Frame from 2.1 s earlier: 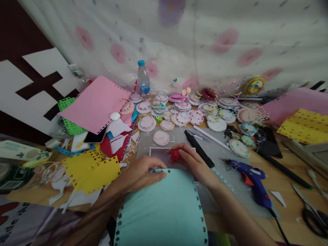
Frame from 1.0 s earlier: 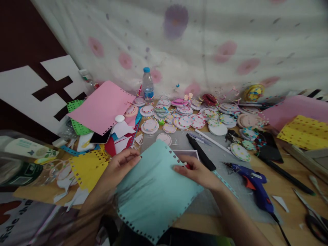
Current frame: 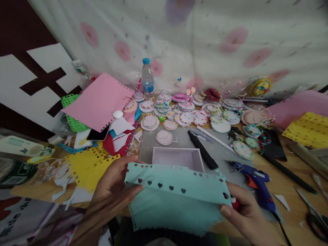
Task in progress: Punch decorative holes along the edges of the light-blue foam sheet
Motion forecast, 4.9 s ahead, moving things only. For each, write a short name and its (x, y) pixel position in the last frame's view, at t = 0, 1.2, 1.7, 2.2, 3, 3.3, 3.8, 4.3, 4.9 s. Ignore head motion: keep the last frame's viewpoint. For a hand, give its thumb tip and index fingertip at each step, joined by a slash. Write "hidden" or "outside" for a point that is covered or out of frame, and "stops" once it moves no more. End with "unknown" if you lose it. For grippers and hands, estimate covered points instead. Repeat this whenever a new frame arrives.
light-blue foam sheet: (177, 200) (175, 206) (168, 197) (165, 201) (168, 199) (167, 200) (167, 199) (162, 209) (161, 203)
small red craft punch: (234, 202) (214, 179) (199, 149) (179, 153) (179, 158) (177, 158) (177, 160) (180, 169) (180, 159)
left hand: (142, 184)/(135, 157) (168, 176)/(170, 178) (171, 168)/(172, 173) (173, 167)/(174, 171) (171, 165)/(169, 172) (171, 165)/(168, 172) (169, 160)/(169, 167) (171, 167)/(171, 171) (173, 160)/(172, 163)
right hand: (215, 203)/(208, 189) (195, 172)/(196, 180) (200, 148)/(190, 140) (183, 151)/(176, 150) (180, 161)/(177, 156) (179, 161)/(176, 155) (179, 164)/(172, 157) (183, 183)/(178, 174) (182, 173)/(179, 167)

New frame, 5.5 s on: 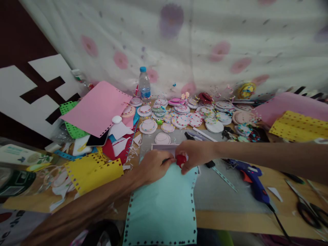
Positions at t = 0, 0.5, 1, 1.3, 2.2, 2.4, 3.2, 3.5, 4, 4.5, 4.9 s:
light-blue foam sheet: (162, 204) (162, 202) (163, 201) (165, 198) (165, 201) (165, 200) (166, 197) (167, 196) (169, 193) (162, 191) (164, 189)
small red craft punch: (181, 161) (180, 160) (179, 160) (178, 159) (177, 162) (177, 162) (178, 156) (177, 156) (175, 153) (183, 148) (188, 147)
left hand: (174, 160)/(175, 162) (172, 159)/(173, 162) (171, 160)/(172, 164) (171, 160)/(172, 164) (186, 181)/(179, 147) (186, 172)/(183, 152) unknown
right hand: (182, 173)/(183, 166) (181, 172)/(183, 168) (179, 174)/(181, 168) (180, 173)/(180, 166) (182, 170)/(181, 167) (181, 169)/(179, 168) (179, 167)/(180, 162) (178, 167)/(177, 163) (173, 162)/(171, 158) (179, 144)/(178, 148) (182, 143)/(177, 146)

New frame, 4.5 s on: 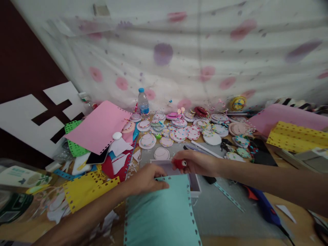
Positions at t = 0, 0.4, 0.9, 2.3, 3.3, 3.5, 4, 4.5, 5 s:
light-blue foam sheet: (161, 213) (164, 211) (168, 206) (168, 206) (165, 219) (162, 233) (162, 222) (161, 222) (158, 221)
small red craft punch: (180, 164) (185, 163) (179, 168) (184, 172) (189, 160) (180, 164) (177, 168) (176, 171) (172, 168)
left hand: (170, 186)/(166, 188) (172, 182)/(169, 187) (173, 185)/(171, 193) (168, 177)/(170, 176) (171, 176)/(172, 178) (173, 176)/(174, 180) (173, 173)/(173, 180) (170, 171)/(170, 178) (164, 170)/(166, 175)
right hand: (176, 161)/(175, 164) (179, 159)/(175, 162) (176, 176)/(170, 174) (174, 169)/(175, 175) (188, 161)/(186, 156) (181, 161)/(178, 158) (174, 163)/(168, 166) (174, 169)/(170, 170) (178, 170)/(173, 167)

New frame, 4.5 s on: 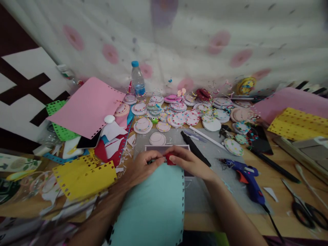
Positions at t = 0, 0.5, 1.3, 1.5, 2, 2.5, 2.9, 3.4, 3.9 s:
light-blue foam sheet: (153, 206) (150, 206) (164, 211) (164, 210) (169, 209) (167, 208) (169, 206) (173, 199) (183, 209)
small red craft punch: (171, 159) (166, 156) (162, 169) (163, 166) (167, 163) (164, 159) (164, 158) (159, 152) (165, 163)
left hand: (164, 158)/(165, 164) (158, 158)/(160, 162) (168, 179)/(166, 170) (170, 174)/(169, 172) (176, 171)/(172, 169) (175, 167)/(168, 165) (173, 166)/(169, 165) (164, 157)/(167, 158) (168, 173)/(171, 161)
right hand: (169, 157)/(164, 157) (173, 158)/(168, 153) (169, 165)/(173, 169) (168, 163)/(173, 166) (169, 160)/(170, 161) (163, 168)/(157, 161) (162, 163)/(157, 159) (176, 170)/(178, 178) (187, 183)/(188, 191)

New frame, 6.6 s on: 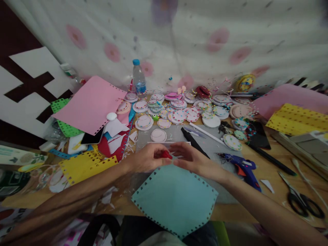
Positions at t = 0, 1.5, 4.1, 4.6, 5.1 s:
light-blue foam sheet: (175, 198) (192, 194) hidden hidden hidden
small red craft punch: (166, 155) (161, 156) hidden (139, 152) (139, 152)
shallow white box: (171, 148) (171, 148) (167, 159) (179, 178) (175, 161)
left hand: (174, 163)/(170, 159) (167, 166)/(167, 157) (153, 184)/(143, 150) (155, 191)/(147, 153) (161, 183)/(153, 148)
right hand: (171, 163)/(168, 151) (187, 160)/(193, 164) unknown

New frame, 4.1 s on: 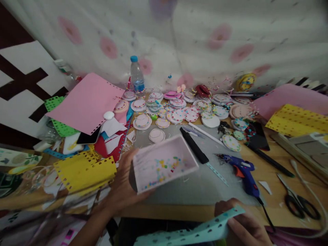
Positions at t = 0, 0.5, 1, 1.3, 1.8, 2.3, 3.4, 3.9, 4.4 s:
light-blue foam sheet: hidden hidden hidden (184, 199) (172, 199) (172, 197) (178, 191) (186, 206) (186, 202)
shallow white box: (165, 163) (176, 184) (173, 165) (170, 159) stops
left hand: (151, 187)/(140, 153) (152, 195)/(144, 156) (159, 186)/(151, 150) (135, 174)/(139, 155) (142, 177)/(143, 162) (140, 182)/(143, 174) (156, 192)/(157, 170) (131, 208)/(138, 207) (149, 219)/(162, 219)

